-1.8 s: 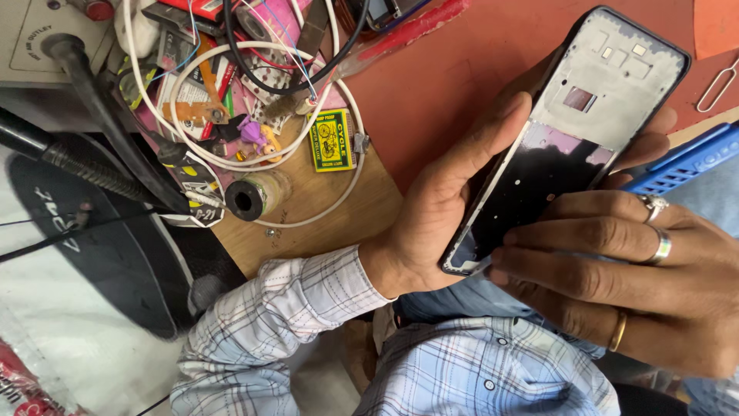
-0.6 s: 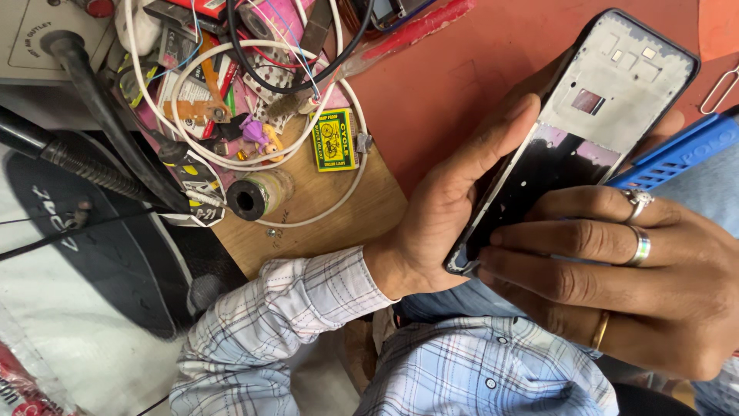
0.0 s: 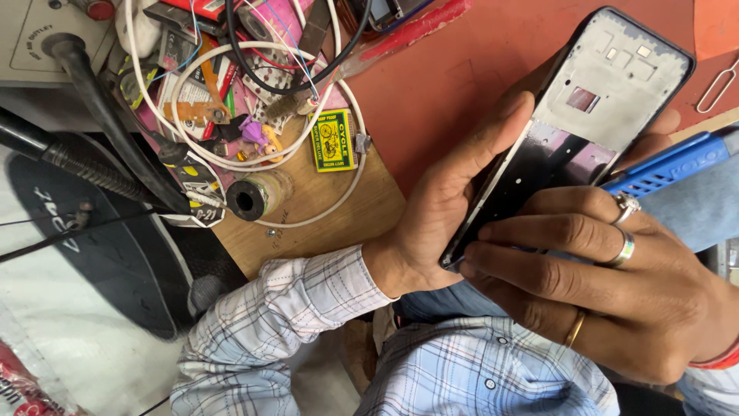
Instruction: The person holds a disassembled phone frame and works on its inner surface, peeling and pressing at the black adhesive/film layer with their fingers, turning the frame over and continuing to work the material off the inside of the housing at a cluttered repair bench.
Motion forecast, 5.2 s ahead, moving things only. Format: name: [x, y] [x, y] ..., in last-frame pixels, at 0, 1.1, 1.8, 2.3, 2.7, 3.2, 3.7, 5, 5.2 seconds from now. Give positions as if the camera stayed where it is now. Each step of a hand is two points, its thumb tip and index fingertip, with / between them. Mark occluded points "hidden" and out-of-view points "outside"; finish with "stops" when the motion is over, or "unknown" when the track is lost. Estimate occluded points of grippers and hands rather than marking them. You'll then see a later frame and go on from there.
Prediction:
silver and black phone frame: [566, 141] [580, 132] [574, 142] [566, 152] [561, 153] [555, 158] [576, 129] [583, 124] [585, 125]
blue utility knife: [629, 183] [663, 223] [679, 223] outside [701, 223] [707, 226] [706, 209] hidden hidden
left hand: [501, 115]/[550, 137] [524, 83]/[642, 95] [507, 120]/[556, 127] [498, 129]/[546, 140] [491, 123]/[549, 141] [495, 118]/[554, 132] [514, 87]/[620, 97] [503, 99]/[562, 109] [506, 104]/[562, 115]
right hand: [532, 329]/[488, 274] [512, 286]/[502, 249] [510, 266]/[513, 231] [533, 213]/[542, 188] [516, 246]/[518, 200] [515, 222]/[523, 189] [527, 224]/[532, 182] [542, 173]/[571, 156] [537, 174]/[569, 154]

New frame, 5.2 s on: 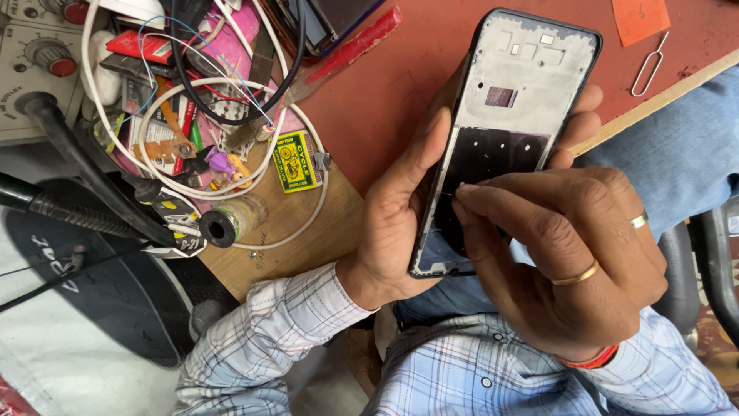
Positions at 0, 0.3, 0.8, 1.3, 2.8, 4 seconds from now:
silver and black phone frame: [503, 144] [496, 145] [483, 139] [497, 126] [490, 145] [493, 140]
left hand: [429, 133]/[483, 136] [422, 123]/[491, 92] [408, 105]/[523, 77] [418, 84]/[543, 55] [415, 109]/[520, 71] [415, 86]/[544, 62]
right hand: [464, 199]/[480, 184] [454, 200]/[469, 184] [440, 231]/[439, 208] [433, 251]/[437, 233] [436, 262]/[426, 253] [674, 201]/[663, 204]

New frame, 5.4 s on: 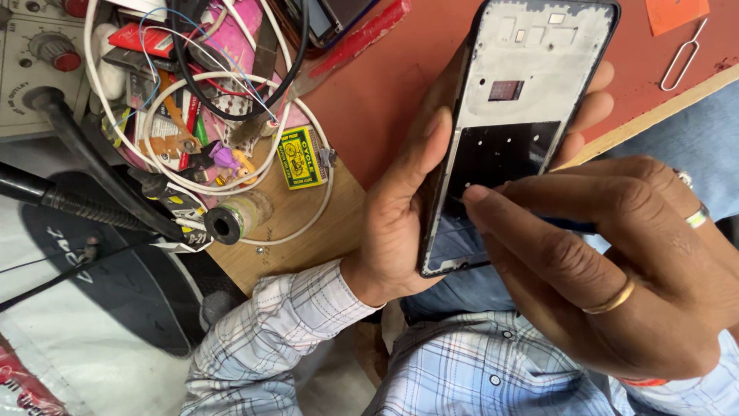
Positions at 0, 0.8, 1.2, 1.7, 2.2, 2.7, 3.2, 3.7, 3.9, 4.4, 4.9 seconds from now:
left hand: [431, 111]/[518, 63] [436, 120]/[516, 66] [434, 81]/[543, 42] [428, 123]/[495, 112] [425, 127]/[478, 102] [439, 128]/[481, 82] [442, 126]/[486, 75] [438, 129]/[484, 77] [436, 123]/[483, 90] [421, 123]/[488, 111] [425, 122]/[489, 126]
right hand: [490, 211]/[486, 185] [472, 226]/[469, 202] [463, 321]/[440, 260] [509, 176]/[520, 143] [506, 160]/[516, 124] [514, 137]/[535, 98] [521, 160]/[521, 123] [514, 164]/[518, 127] [518, 152]/[524, 106] [509, 171]/[515, 127] [499, 208]/[502, 173]

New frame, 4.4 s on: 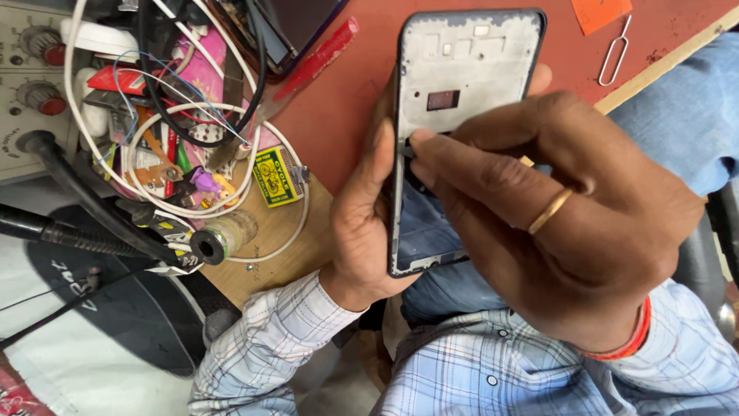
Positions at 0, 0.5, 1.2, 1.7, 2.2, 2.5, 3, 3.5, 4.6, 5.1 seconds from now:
blue utility knife: hidden hidden hidden hidden [523, 245] [525, 246] [597, 245] [593, 247] hidden hidden
left hand: [375, 136]/[439, 119] [379, 134]/[440, 133] [378, 128]/[436, 105] [375, 102]/[484, 57] [380, 103]/[484, 59] [380, 109]/[484, 64] [378, 115]/[482, 66] [372, 113]/[485, 68] [367, 112]/[478, 66] [373, 104]/[479, 56]
right hand: [444, 175]/[431, 133] [444, 211]/[432, 177] [427, 259]/[412, 230] [458, 219]/[485, 200] [427, 278]/[425, 261] [451, 305]/[418, 255] [426, 277]/[413, 242] [430, 284]/[410, 238] [434, 262]/[412, 230] [440, 233]/[432, 220]

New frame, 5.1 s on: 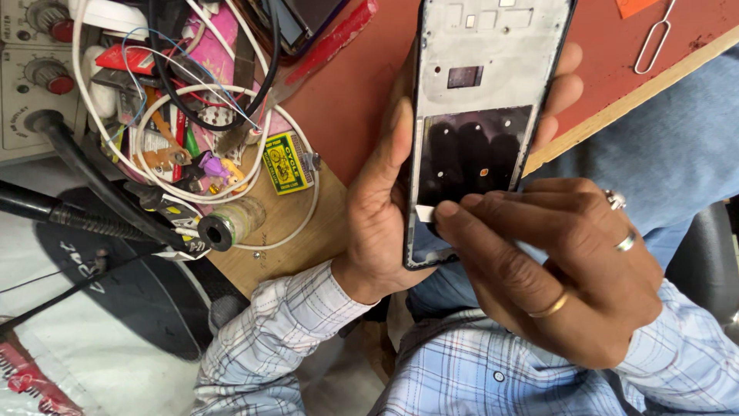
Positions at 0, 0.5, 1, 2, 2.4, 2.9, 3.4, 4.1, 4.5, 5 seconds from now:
silver and black phone frame: [486, 126] [485, 124] [484, 124] [485, 125] [489, 124] [492, 127] [488, 125] [488, 126] [470, 118] [316, 102]
blue utility knife: hidden hidden hidden [617, 234] hidden hidden hidden hidden hidden [702, 214]
left hand: [393, 81]/[508, 33] [390, 82]/[506, 28] [397, 81]/[505, 24] [398, 81]/[508, 31] [402, 81]/[507, 23] [398, 113]/[477, 30] [401, 102]/[476, 26] [398, 118]/[467, 31] [383, 86]/[480, 25] [199, 62]/outside
right hand: [458, 223]/[452, 208] [457, 190]/[459, 173] [453, 192]/[450, 171] [448, 272]/[422, 228] [452, 219]/[449, 200] [455, 226]/[454, 206] [449, 284]/[435, 246] [438, 225]/[429, 216] [519, 250]/[523, 233] [594, 208]/[540, 150]

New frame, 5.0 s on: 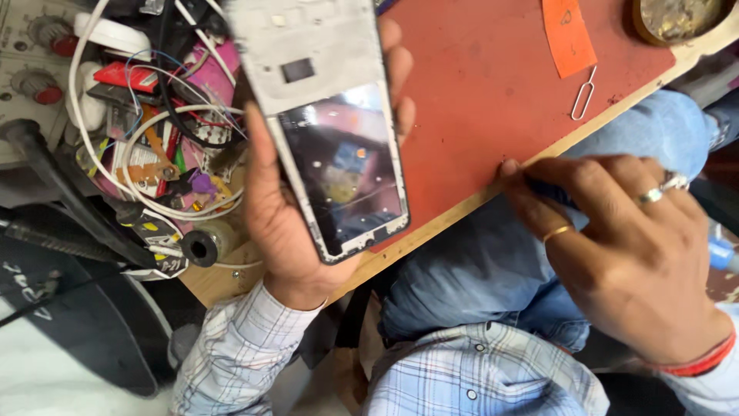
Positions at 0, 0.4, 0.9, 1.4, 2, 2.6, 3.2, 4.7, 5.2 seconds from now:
silver and black phone frame: [326, 121] [358, 153] [407, 202] [423, 206] [427, 221] [469, 281] [472, 282] [407, 195] [413, 194]
blue utility knife: [624, 220] [623, 251] [620, 236] [618, 224] [615, 217] [551, 193] [504, 118] [457, 53] [457, 53]
metal SIM ejector pin: [583, 98] [583, 98] [583, 98] [583, 98] [583, 98] [583, 98] [583, 98] [583, 98] [437, 119]
left hand: [238, 80]/[338, 19] [271, 118]/[376, 52] [328, 151]/[449, 99] [354, 149]/[476, 123] [360, 156]/[478, 133] [416, 215]/[523, 216] [430, 222]/[515, 205] [332, 134]/[400, 68] [344, 129]/[406, 81]
right hand: [547, 218]/[504, 170] [571, 223]/[578, 194] [626, 204]/[618, 205] [567, 207]/[582, 203] [569, 208]/[605, 184] [555, 208]/[566, 179] [533, 151]/[518, 116] unknown

